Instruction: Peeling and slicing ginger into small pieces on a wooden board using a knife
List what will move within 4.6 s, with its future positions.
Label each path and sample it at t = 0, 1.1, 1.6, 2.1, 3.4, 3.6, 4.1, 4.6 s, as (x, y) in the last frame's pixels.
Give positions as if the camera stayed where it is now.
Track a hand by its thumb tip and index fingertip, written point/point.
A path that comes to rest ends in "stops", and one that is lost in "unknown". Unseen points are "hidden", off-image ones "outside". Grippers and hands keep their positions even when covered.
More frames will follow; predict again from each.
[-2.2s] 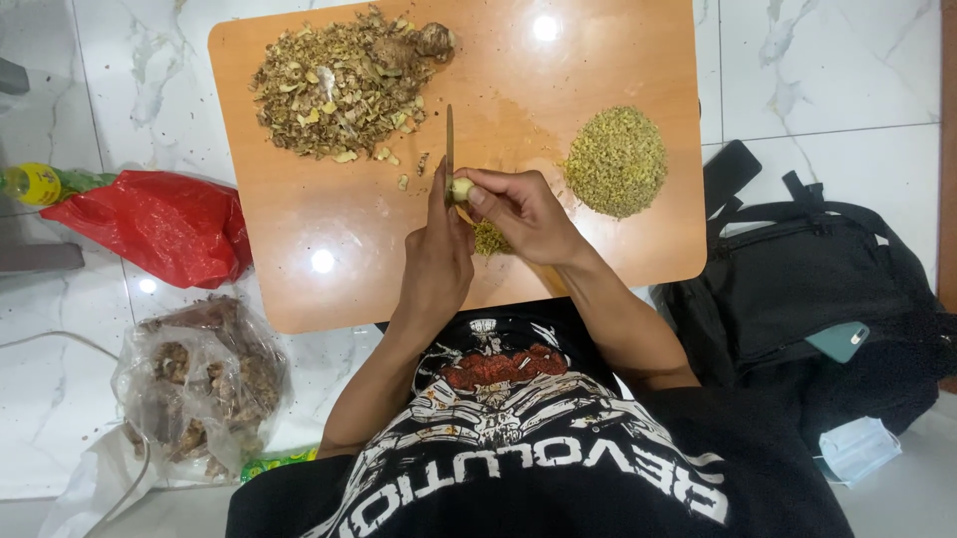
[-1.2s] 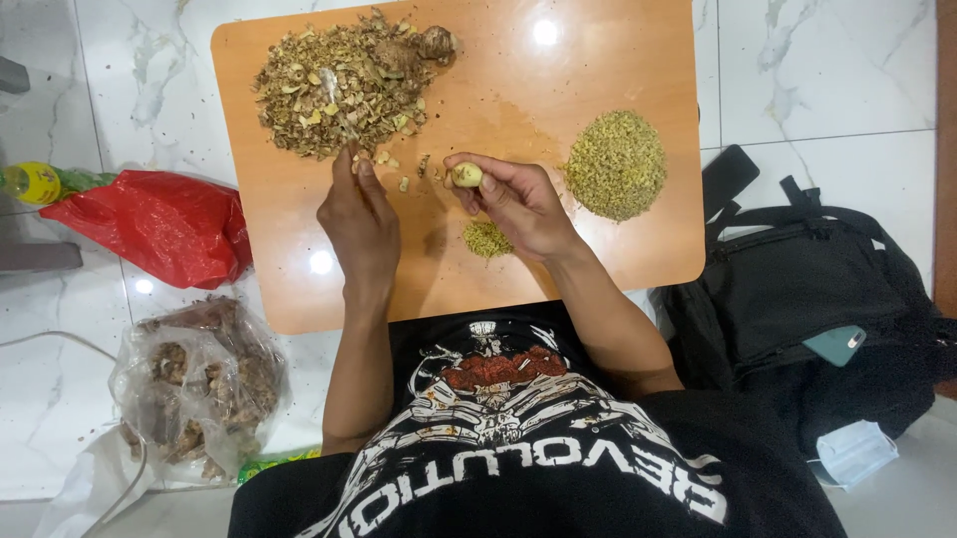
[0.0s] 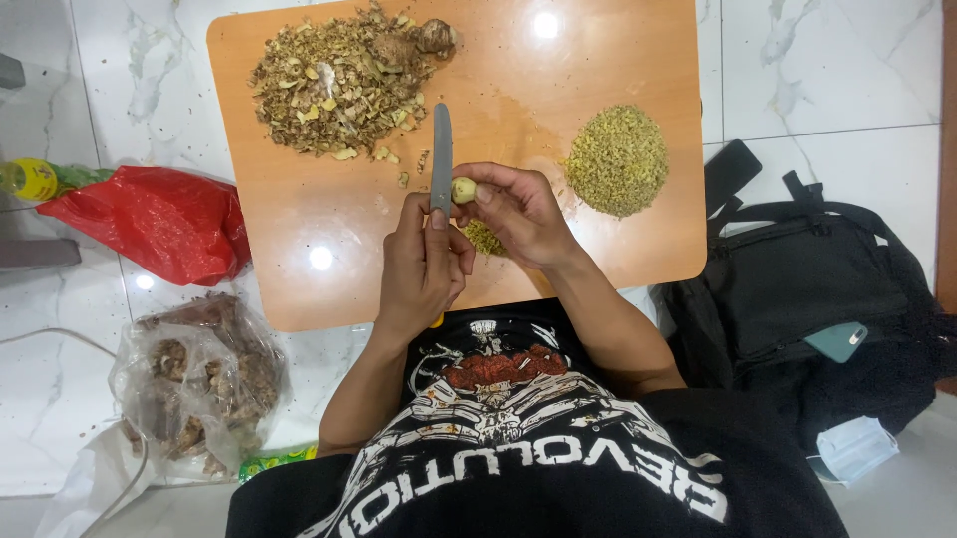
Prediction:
yellow-handled knife: (440, 209) (445, 208) (451, 214) (456, 215) (462, 223) (450, 208) (365, 206) (470, 225)
small peeled ginger piece: (464, 190) (467, 190) (469, 184) (474, 181) (480, 190) (471, 181) (465, 167) (470, 177)
left hand: (432, 215)/(457, 216) (437, 205)/(464, 220) (449, 231)/(455, 222) (456, 233)/(458, 239) (455, 235)/(458, 176) (446, 225)/(443, 174) (379, 190)/(350, 144) (464, 236)/(452, 185)
right hand: (478, 191)/(454, 173) (477, 195)/(459, 169) (482, 193)/(467, 166) (483, 191)/(467, 164) (487, 201)/(474, 172) (482, 193)/(470, 165) (481, 175)/(461, 149) (478, 188)/(476, 179)

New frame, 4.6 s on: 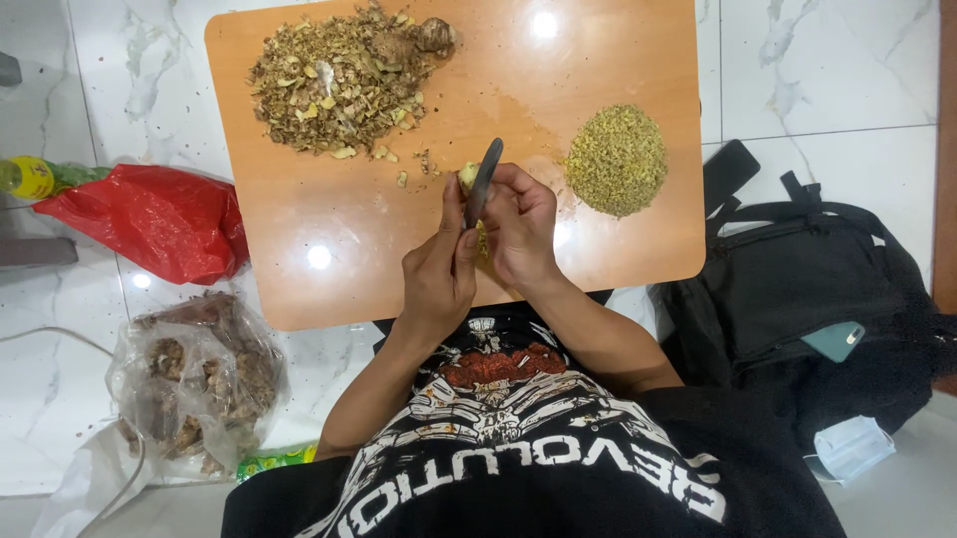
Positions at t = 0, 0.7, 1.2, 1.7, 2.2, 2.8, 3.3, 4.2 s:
yellow-handled knife: (470, 224) (465, 213) (456, 217) (461, 215) (435, 198) (433, 201) (426, 212) (453, 220)
small peeled ginger piece: (470, 176) (468, 176) (476, 181) (473, 173) (449, 165) (452, 160) (462, 161) (460, 164)
left hand: (464, 235)/(452, 185) (462, 230)/(451, 184) (449, 236)/(452, 195) (455, 226)/(452, 177) (426, 211)/(428, 165) (425, 210)/(434, 164) (409, 208)/(432, 167) (450, 228)/(443, 180)
right hand: (478, 188)/(476, 178) (465, 189)/(480, 184) (477, 187)/(483, 178) (475, 190)/(484, 173) (446, 183)/(459, 167) (463, 172)/(462, 156) (480, 169)/(464, 152) (470, 172)/(474, 154)

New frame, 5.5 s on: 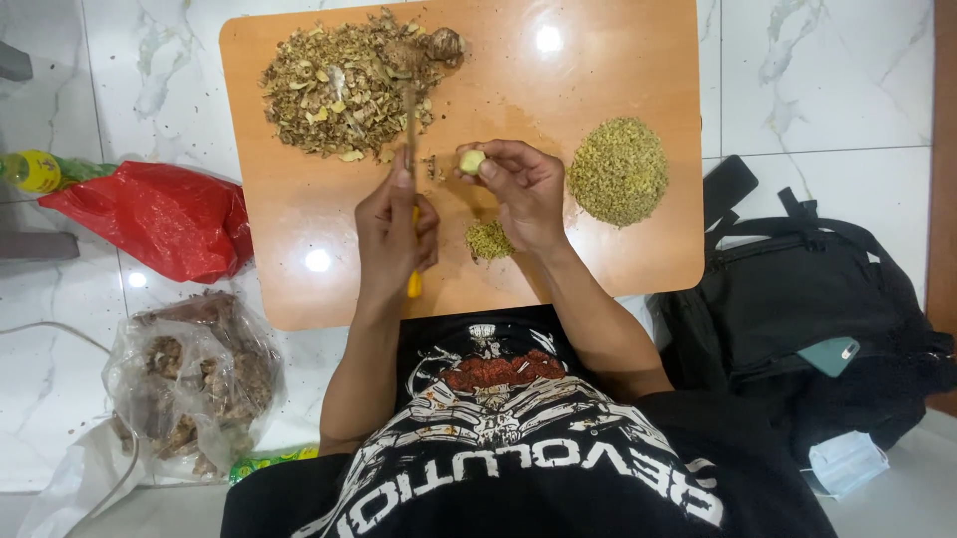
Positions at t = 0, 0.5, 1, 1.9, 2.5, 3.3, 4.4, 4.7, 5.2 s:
yellow-handled knife: (411, 182) (459, 214) (457, 204) (444, 196) (455, 209) (445, 211) (451, 214) (449, 192) (358, 172)
left hand: (405, 179)/(419, 139) (456, 222)/(454, 172) (453, 214)/(454, 170) (440, 205)/(435, 164) (451, 217)/(445, 167) (440, 217)/(440, 170) (447, 221)/(448, 171) (438, 203)/(450, 166) (356, 176)/(363, 146)
right hand: (481, 164)/(480, 147) (481, 166)/(475, 143) (477, 178)/(480, 150) (478, 158)/(478, 131) (473, 165)/(478, 139) (465, 176)/(468, 150) (468, 172)/(463, 147) (467, 173)/(464, 149) (478, 160)/(465, 142)

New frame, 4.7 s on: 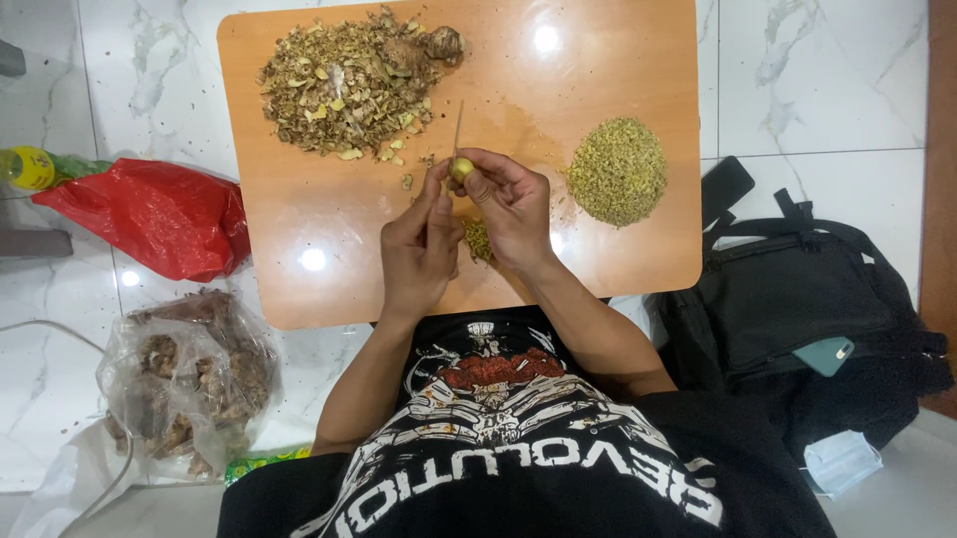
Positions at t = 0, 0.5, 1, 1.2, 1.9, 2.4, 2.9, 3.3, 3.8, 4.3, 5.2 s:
yellow-handled knife: (450, 191) (358, 171) (429, 226) (442, 238) (432, 244) (380, 211) (417, 227) (409, 240) (348, 196) (381, 172) (444, 225)
small peeled ginger piece: (461, 169) (460, 155) (547, 113) (563, 117) (571, 133) (578, 134) (578, 138) (575, 145) (545, 149) (507, 167) (474, 174)
left hand: (439, 202)/(451, 166) (356, 175)/(363, 145) (429, 233)/(426, 242) (444, 245)/(434, 254) (433, 249)/(421, 258) (381, 221)/(376, 225) (423, 230)/(407, 239) (407, 247)/(408, 248) (350, 203)/(352, 207) (390, 173)/(374, 187) (429, 265)/(445, 217)
right hand: (468, 172)/(465, 149) (479, 160)/(465, 142) (562, 121)/(550, 102) (578, 124)/(569, 107) (589, 135)/(578, 121) (597, 137)/(586, 123) (588, 146)/(588, 120) (583, 151)/(584, 127) (548, 162)/(551, 137) (503, 178)/(516, 145) (477, 188)/(475, 181)

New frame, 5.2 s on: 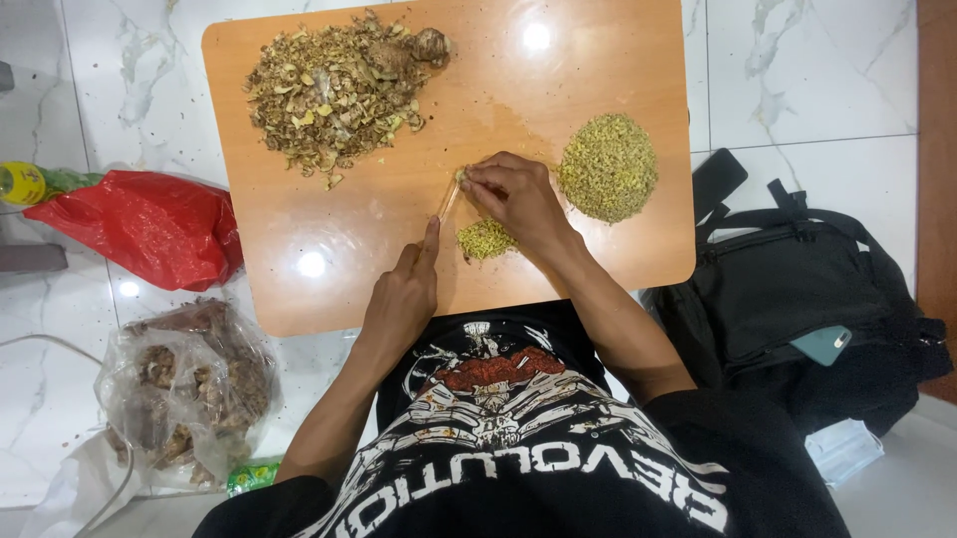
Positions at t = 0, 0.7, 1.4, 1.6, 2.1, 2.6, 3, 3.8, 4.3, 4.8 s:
yellow-handled knife: (434, 229) (436, 216) (439, 219) (445, 198) (433, 232) (445, 209) (447, 207) (454, 183) (455, 171) (443, 205)
left hand: (421, 268)/(435, 220) (428, 254)/(436, 207) (431, 256)/(441, 210) (443, 236)/(448, 188) (427, 264)/(437, 218) (441, 247)/(447, 201) (444, 244)/(447, 195) (458, 216)/(457, 173) (462, 199)/(454, 160) (446, 233)/(442, 192)

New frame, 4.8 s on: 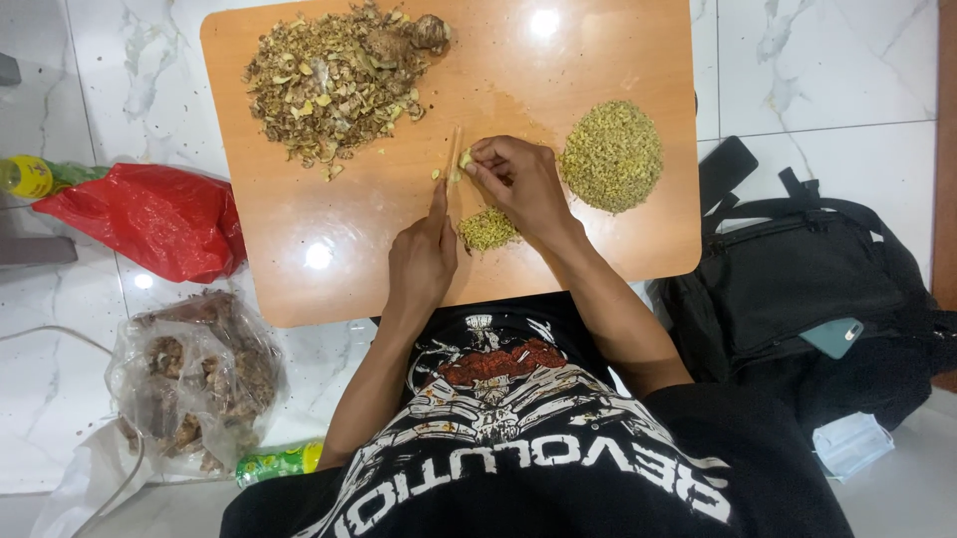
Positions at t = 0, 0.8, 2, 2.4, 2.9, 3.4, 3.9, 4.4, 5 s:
yellow-handled knife: (443, 196) (437, 216) (437, 217) (440, 212) (441, 207) (444, 193) (437, 212) (439, 210) (441, 192)
left hand: (445, 224)/(441, 183) (433, 246)/(439, 208) (431, 250)/(441, 210) (434, 244)/(444, 207) (438, 241)/(440, 202) (447, 224)/(441, 186) (434, 243)/(440, 206) (436, 240)/(440, 205) (445, 221)/(444, 184)

